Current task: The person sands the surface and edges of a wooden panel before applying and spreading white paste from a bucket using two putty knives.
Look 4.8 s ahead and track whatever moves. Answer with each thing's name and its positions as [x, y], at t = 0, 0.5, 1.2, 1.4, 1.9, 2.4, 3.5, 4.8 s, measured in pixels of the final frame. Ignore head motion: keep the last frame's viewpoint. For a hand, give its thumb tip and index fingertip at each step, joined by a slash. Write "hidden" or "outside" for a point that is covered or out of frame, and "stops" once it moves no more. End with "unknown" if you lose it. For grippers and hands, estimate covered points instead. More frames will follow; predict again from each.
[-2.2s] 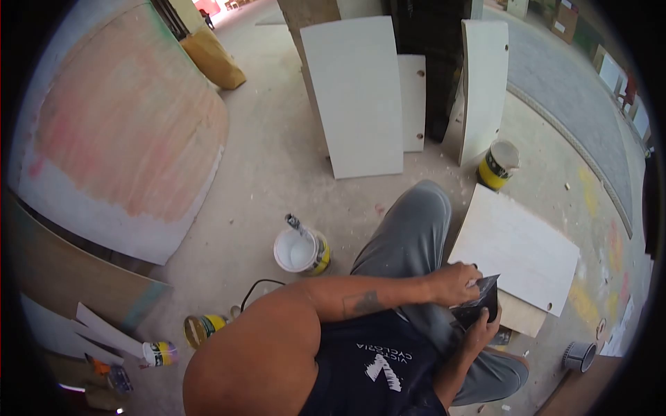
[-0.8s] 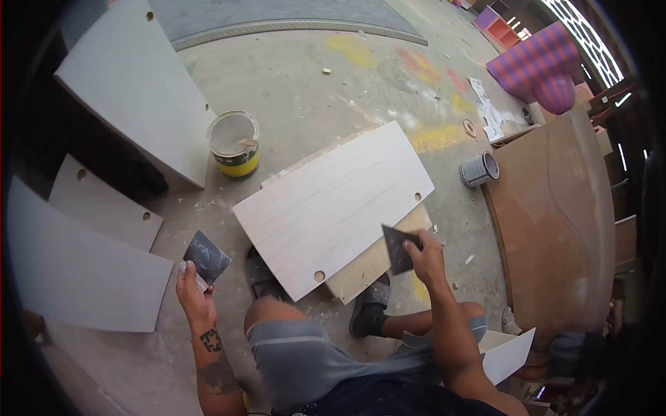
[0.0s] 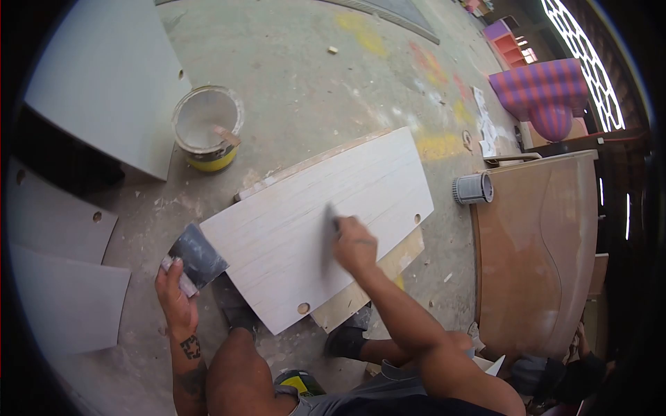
square putty knife with taped handle: [195, 259] [199, 263] [201, 261] [201, 259] [200, 260] [187, 260] [160, 269] [157, 267]
dark tapered scraper blade: [333, 218] [341, 240] [299, 242] [293, 241] [267, 253] [235, 258] [242, 222] [234, 188]
wooden stirring stick with pink stain: [226, 135] [226, 135] [226, 135] [226, 135] [226, 135] [226, 135] [226, 135] [211, 146]
left hand: [175, 259]/[181, 256] [176, 261]/[184, 255] [180, 261]/[187, 253] [181, 262]/[187, 252] [180, 262]/[186, 252] [172, 264]/[178, 269] [150, 273]/[156, 278] [144, 270]/[151, 273]
right hand: [343, 234]/[341, 222] [325, 232]/[297, 232] [303, 220]/[283, 234] [299, 221]/[283, 234] [279, 230]/[273, 232] [245, 252]/[249, 247] [205, 170]/[209, 189] [203, 145]/[220, 144]

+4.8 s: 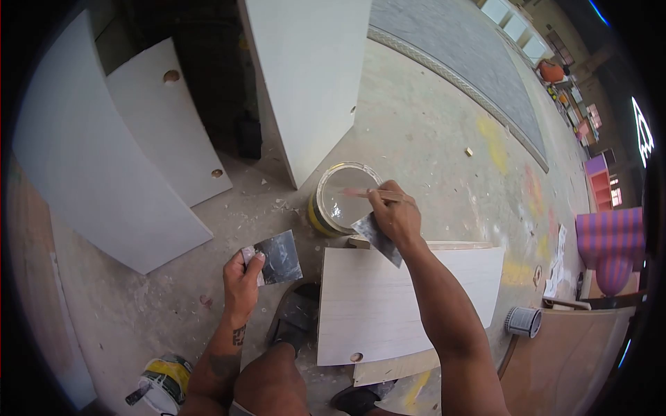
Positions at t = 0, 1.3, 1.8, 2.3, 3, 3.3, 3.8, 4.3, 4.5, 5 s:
square putty knife with taped handle: [275, 259] [346, 190] [363, 197] [347, 192] [320, 175] [346, 184] [354, 189] [355, 194] stops
dark tapered scraper blade: [379, 238] [427, 246] [431, 252] [434, 254] [508, 283] [521, 302] [526, 318] [525, 338] [524, 340] [516, 341]
wooden stirring stick with pink stain: [373, 193] [415, 204] [415, 216] [413, 221] [458, 198] [471, 202] [482, 216] [490, 225] [488, 226] [476, 232]
left hand: [260, 254]/[264, 260] [334, 178]/[340, 178] [353, 182]/[359, 184] [335, 181]/[343, 180] [308, 166]/[312, 175] [330, 170]/[339, 181] [334, 175]/[344, 184] [335, 179]/[345, 189] [333, 179]/[343, 189] [326, 178]/[339, 190]
right hand: [374, 192]/[383, 198] [419, 203]/[416, 204] [419, 212]/[414, 213] [430, 222]/[421, 221] [526, 225]/[509, 218] [551, 239]/[532, 229] [560, 264]/[542, 248] [567, 287]/[554, 262] [566, 290]/[552, 264] [555, 292]/[543, 268]

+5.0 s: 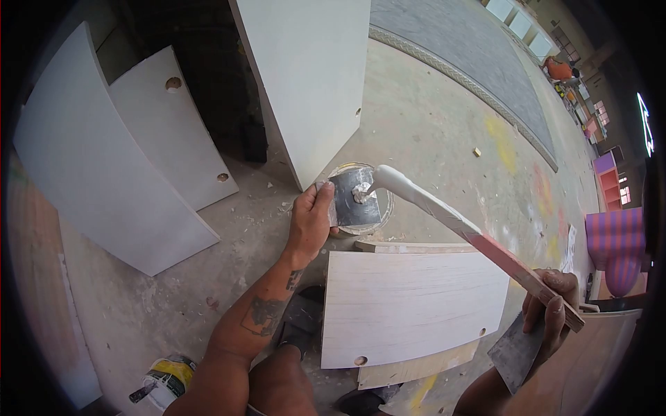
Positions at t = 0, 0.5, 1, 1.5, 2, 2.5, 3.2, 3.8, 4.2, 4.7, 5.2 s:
square putty knife with taped handle: [353, 199] [354, 197] [348, 192] [341, 190] [349, 197] [338, 200] [363, 225] [449, 289] outside hidden hidden
dark tapered scraper blade: [517, 352] [498, 341] [452, 335] [433, 336] [425, 329] [404, 298] [407, 238] [488, 347] outside outside outside
wooden stirring stick with pink stain: [478, 238] [461, 237] [436, 232] [423, 231] [420, 240] [401, 212] stops
left hand: [328, 182]/[341, 194] [327, 185]/[340, 188] [322, 186]/[335, 184] [314, 189]/[328, 185] [319, 192]/[332, 192] [311, 188]/[322, 191] [344, 202]/[350, 214] [416, 266]/[428, 273] outside unknown
right hand: [560, 301]/[549, 274] [530, 287]/[520, 270] [495, 278]/[480, 269] [480, 285]/[464, 274] [462, 272]/[449, 265] [425, 270]/[402, 274] [429, 232]/[416, 222] [476, 357]/[501, 336] outside outside outside

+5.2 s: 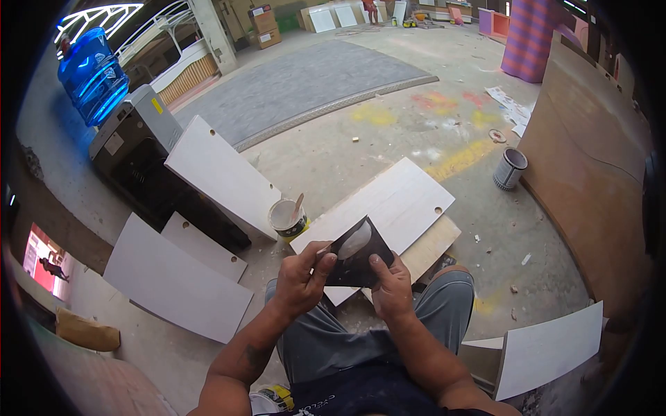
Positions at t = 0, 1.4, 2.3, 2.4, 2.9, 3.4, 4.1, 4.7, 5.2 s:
square putty knife with taped handle: [343, 248] [289, 234] [331, 246] stops
dark tapered scraper blade: [359, 260] [408, 207] [406, 173] [407, 174] [394, 209] [394, 207] [366, 207] [364, 210] [413, 169]
left hand: [332, 256]/[332, 247] [273, 229]/[279, 231] [325, 240]/[329, 243] [325, 240]/[329, 243] [325, 238]/[324, 244] stops
right hand: [375, 256]/[369, 247] [415, 201]/[411, 195] [407, 185]/[404, 171] [408, 187]/[405, 173] [394, 223]/[389, 211] [399, 203]/[399, 206] [365, 220]/[362, 207] [369, 203]/[366, 205] [417, 170]/[417, 166]

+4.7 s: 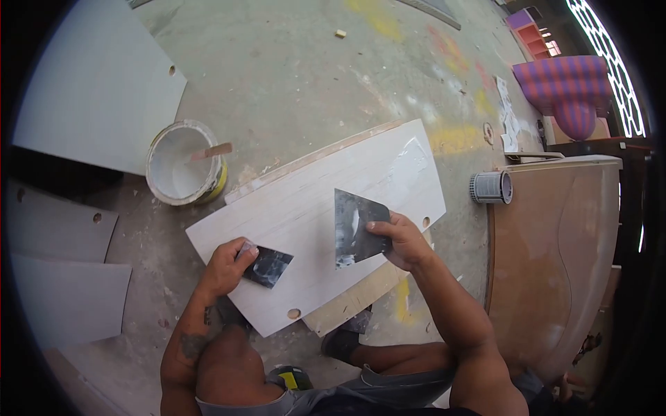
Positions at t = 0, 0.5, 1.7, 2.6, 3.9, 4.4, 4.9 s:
square putty knife with taped handle: [266, 265] [267, 266] [266, 265] [266, 266] [193, 298] outside outside
dark tapered scraper blade: [357, 228] [433, 156] [426, 131] [410, 136] [273, 310] outside [388, 301]
left hand: [255, 251]/[252, 258] [256, 250]/[252, 260] [256, 249]/[254, 258] [255, 250]/[252, 259] [167, 296]/[172, 288] outside unknown
right hand: [375, 224]/[361, 216] [439, 165]/[438, 154] [429, 139]/[429, 129] [410, 142]/[410, 130] [291, 326]/[265, 302] unknown

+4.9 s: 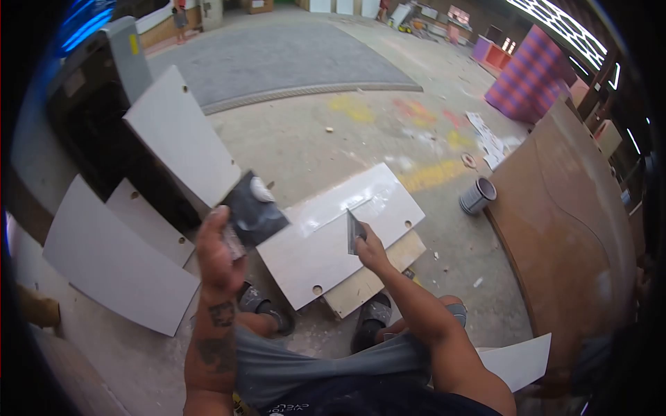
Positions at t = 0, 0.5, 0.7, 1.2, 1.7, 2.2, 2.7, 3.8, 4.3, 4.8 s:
square putty knife with taped handle: [251, 213] [216, 209] [214, 211] [208, 214] [211, 217] [210, 216] [198, 208] [249, 208] [250, 217] [249, 198]
dark tapered scraper blade: [355, 232] [400, 190] [397, 183] [390, 185] [353, 196] [343, 184] [285, 219] [269, 212] [289, 210] [301, 231]
left hand: [217, 211]/[233, 201] [191, 205]/[202, 199] [190, 205]/[201, 199] [181, 212]/[194, 201] [180, 212]/[193, 206] [178, 210]/[190, 206] [170, 210]/[180, 202] [216, 200]/[241, 190] [223, 203]/[242, 198] [228, 200]/[240, 206]
right hand: [359, 238]/[358, 223] [400, 196]/[403, 191] [397, 186]/[400, 182] [390, 190]/[394, 185] [360, 197]/[359, 192] [347, 189]/[347, 183] [291, 229]/[289, 220] [277, 239]/[273, 213] [296, 219]/[281, 203] [308, 239]/[307, 220]

